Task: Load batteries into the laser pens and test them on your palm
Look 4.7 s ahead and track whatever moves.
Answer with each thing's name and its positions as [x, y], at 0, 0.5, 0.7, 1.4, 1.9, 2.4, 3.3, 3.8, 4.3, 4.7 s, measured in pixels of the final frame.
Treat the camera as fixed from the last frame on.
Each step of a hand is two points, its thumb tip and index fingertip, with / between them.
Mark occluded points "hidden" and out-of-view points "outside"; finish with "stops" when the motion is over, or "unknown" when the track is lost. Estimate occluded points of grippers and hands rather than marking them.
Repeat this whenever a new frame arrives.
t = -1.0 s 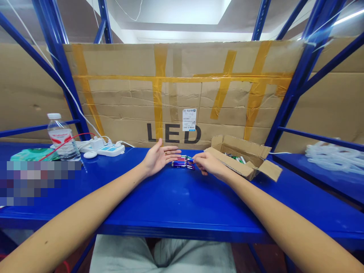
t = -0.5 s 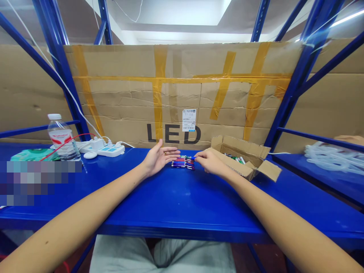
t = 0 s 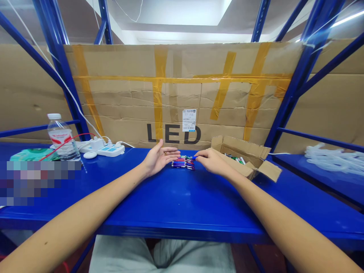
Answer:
blue laser pen: [193, 157] [194, 156] [194, 157] [184, 158] [182, 155] [183, 151] [182, 151] [182, 154] stops
left hand: [162, 138]/[178, 149] [162, 138]/[178, 149] [163, 138]/[178, 149] [183, 160]/[186, 161] [178, 154]/[178, 155] [178, 151]/[177, 152] [178, 152]/[178, 152] [177, 153]/[178, 154] [178, 153]/[180, 154] [166, 153]/[168, 154]
right hand: [198, 158]/[193, 164] [198, 157]/[192, 160] [197, 158]/[191, 161] [184, 158]/[186, 158] [189, 158]/[188, 157] [191, 155]/[190, 156] [189, 152]/[188, 153] [189, 155]/[187, 157] [189, 152]/[188, 157] [199, 157]/[194, 155]

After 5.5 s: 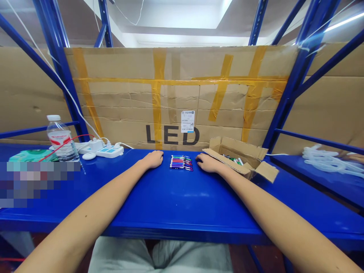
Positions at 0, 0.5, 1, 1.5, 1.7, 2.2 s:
left hand: [162, 157]/[164, 157] [163, 157]/[163, 159] [170, 152]/[170, 155] [180, 165]/[180, 168] [180, 166]/[180, 169] [181, 174]/[181, 174]
right hand: [199, 163]/[195, 161] [198, 164]/[195, 163] [200, 165]/[198, 165] [190, 168]/[191, 172] [191, 168]/[193, 173] [191, 175]/[194, 176]

